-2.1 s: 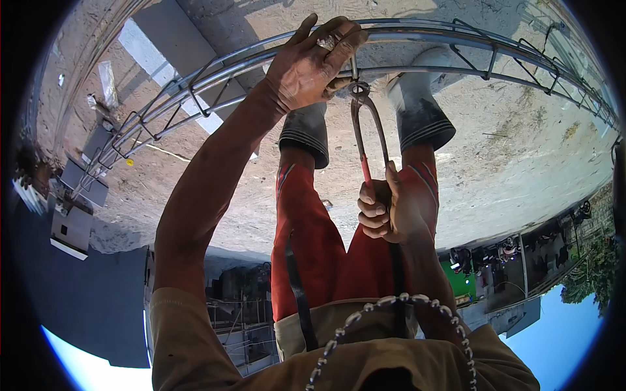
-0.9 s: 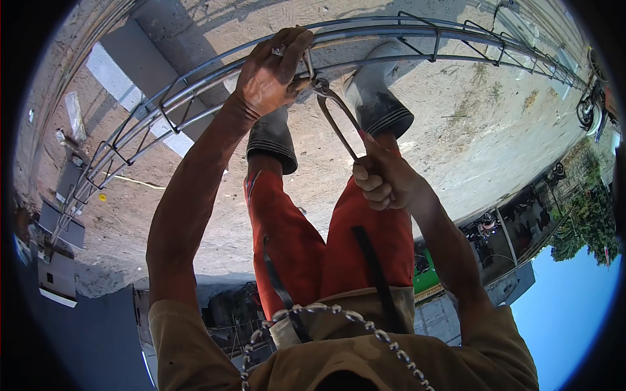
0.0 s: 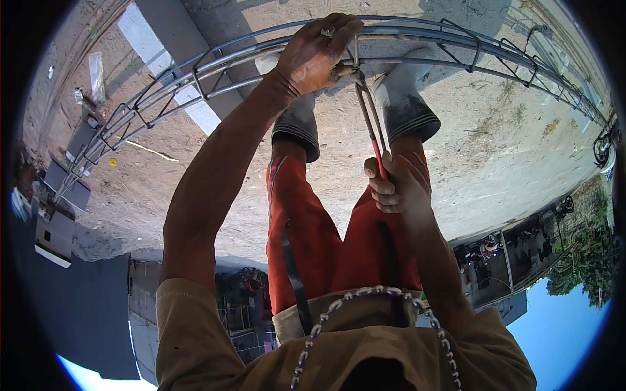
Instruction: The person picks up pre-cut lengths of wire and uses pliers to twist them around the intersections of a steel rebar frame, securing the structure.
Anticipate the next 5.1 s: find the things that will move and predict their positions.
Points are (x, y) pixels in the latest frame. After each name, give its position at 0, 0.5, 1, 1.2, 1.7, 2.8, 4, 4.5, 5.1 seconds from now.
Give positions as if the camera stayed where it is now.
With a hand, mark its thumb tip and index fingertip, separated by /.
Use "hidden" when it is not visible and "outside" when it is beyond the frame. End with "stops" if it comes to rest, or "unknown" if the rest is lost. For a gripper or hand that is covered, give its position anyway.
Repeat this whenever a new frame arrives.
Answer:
pincer pliers with one red handle: (372, 122) (376, 116) (374, 114) (402, 103) (391, 152) (335, 200) (347, 175) (382, 156) (411, 165)
left hand: (345, 67)/(361, 24) (350, 69)/(361, 25) (349, 69)/(363, 25) (348, 68)/(360, 24) (358, 74)/(368, 25) (224, 97)/(214, 53) (246, 87)/(242, 43) (242, 94)/(226, 45) outside
right hand: (379, 166)/(373, 169) (379, 138)/(395, 121) (373, 134)/(390, 122) (392, 113)/(359, 139) (393, 162)/(396, 167) (326, 238)/(316, 214) (338, 204)/(339, 177) (382, 189)/(375, 167) (411, 168)/(406, 170)

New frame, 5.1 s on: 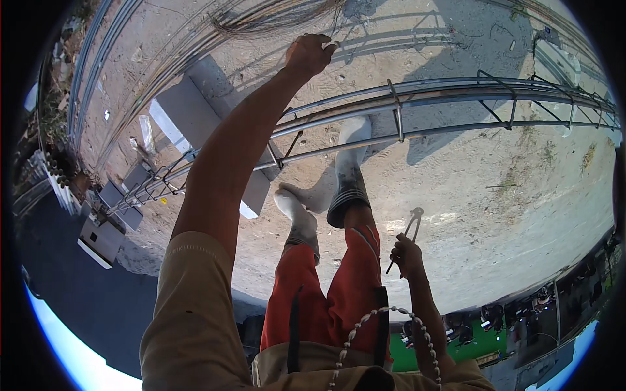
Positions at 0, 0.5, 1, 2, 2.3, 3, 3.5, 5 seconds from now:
pincer pliers with one red handle: (410, 233) (380, 254) (380, 251) (379, 126) (374, 131) (374, 137) stops
bundle of thin tie wires: (289, 20) (289, 20) (295, 48) hidden hidden (344, 333) (418, 172) (480, 101)
left hand: (330, 46)/(323, 42) (322, 40)/(325, 23) (264, 53)/(264, 48) unknown
right hand: (401, 237)/(398, 239) (382, 255)/(380, 258) (376, 258)/(373, 260) (357, 160)/(370, 155) (341, 194)/(366, 167) (457, 292)/(452, 277) (489, 163)/(487, 164) (298, 162)/(294, 155)

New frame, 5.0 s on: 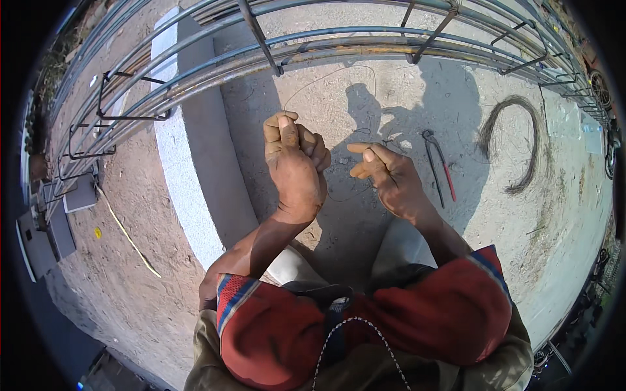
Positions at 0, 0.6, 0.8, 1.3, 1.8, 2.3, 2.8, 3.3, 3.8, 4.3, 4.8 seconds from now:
single length of tie wire: (337, 70) (346, 147) (342, 195) (284, 199) (288, 199) (286, 183) (306, 193) (349, 191) (350, 195) hidden hidden
left hand: (281, 118)/(293, 120) (340, 174)/(341, 191) (258, 140)/(281, 157) (172, 166)/(196, 134) (216, 140)/(210, 148) (175, 148)/(185, 150) (213, 141)/(198, 147) (246, 68)/(151, 20) (356, 60)/outside (435, 28)/outside (280, 58)/outside
right hand: (380, 146)/(363, 147) (369, 178)/(365, 159) (377, 193)/(365, 179) (360, 214)/(352, 226) (359, 225)/(351, 231) (393, 210)/(384, 198) (406, 216)/(407, 213) (389, 219)/(391, 217) (379, 219)/(385, 217) (373, 220)/(378, 218) (374, 220)/(376, 215)

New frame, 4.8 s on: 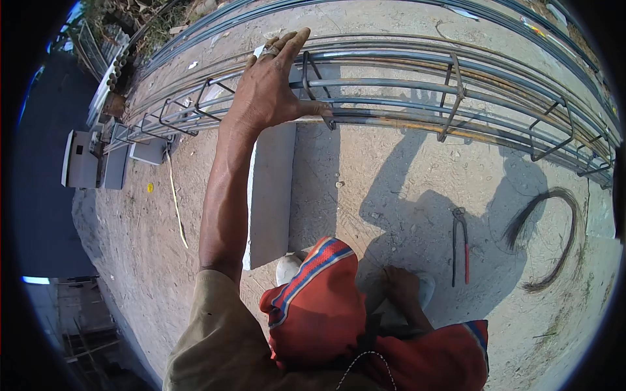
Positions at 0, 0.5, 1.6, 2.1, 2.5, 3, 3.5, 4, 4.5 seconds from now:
single length of tie wire: hidden hidden (375, 247) (387, 238) (285, 194) (319, 213) (330, 230) (265, 198) (340, 195)
left hand: (334, 113)/(317, 33) (320, 108)/(319, 49) (322, 115)/(320, 50) (272, 219)/(271, 142) (264, 179)/(296, 180) (229, 174)/(243, 187) (249, 158)/(258, 182) (221, 159)/(232, 150) (319, 216)/(333, 209)
right hand: (384, 274)/(388, 271) (386, 270)/(390, 271) (385, 270)/(390, 269) (413, 269)/(408, 269) (374, 280)/(379, 281) (433, 281)/(432, 295) (401, 276)/(407, 259) (384, 254)/(374, 241) (357, 256)/(344, 244)

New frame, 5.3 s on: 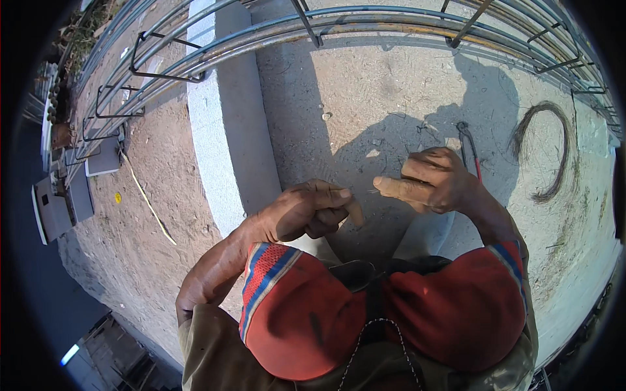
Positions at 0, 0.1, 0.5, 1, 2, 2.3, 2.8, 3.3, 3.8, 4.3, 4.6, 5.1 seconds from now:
single length of tie wire: (362, 194) (374, 197) (386, 221) (386, 187) outside outside outside outside (278, 9) outside outside (310, 6)
left hand: (350, 192)/(358, 219) (354, 199)/(362, 225) (346, 230)/(357, 232) (333, 204)/(352, 175) (300, 3)/outside (299, 2)/outside (276, 2)/(286, 13) (288, 8)/outside (286, 21)/(303, 21) (284, 9)/(299, 17) outside/(254, 9) (300, 54)/(318, 48)
right hand: (397, 191)/(380, 184) (407, 197)/(387, 191) (424, 218)/(405, 214) (453, 186)/(417, 179) outside outside outside (318, 54)/(316, 47) (281, 10)/(265, 3) outside (310, 6)/(332, 5) (302, 3)/(296, 17)

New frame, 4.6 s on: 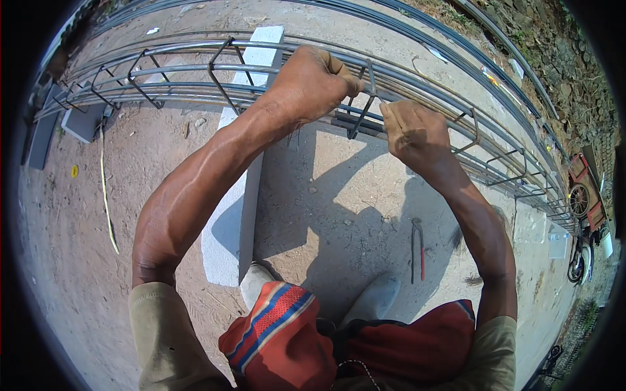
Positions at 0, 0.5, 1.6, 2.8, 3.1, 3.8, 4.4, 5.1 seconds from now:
pincer pliers with one red handle: (418, 249) (418, 249) (412, 249) (390, 199) (368, 233) (353, 246) (356, 210) (372, 229)
single length of tie wire: (374, 96) (381, 119) (318, 136) (357, 139) (353, 145) (361, 136) (361, 125) (366, 126)
left hand: (359, 84)/(346, 96) (379, 154)/(384, 153) (353, 95)/(380, 117) (403, 165)/(368, 168) (372, 163)/(347, 162) (367, 148)/(361, 165) (384, 138)/(386, 162) (391, 139)/(397, 157)
right hand: (379, 116)/(390, 122) (375, 111)/(360, 115) (407, 270)/(422, 257) (434, 217)/(379, 227) (411, 226)/(363, 254) (397, 228)/(339, 270) (379, 207)/(328, 265) (360, 278)/(390, 255)

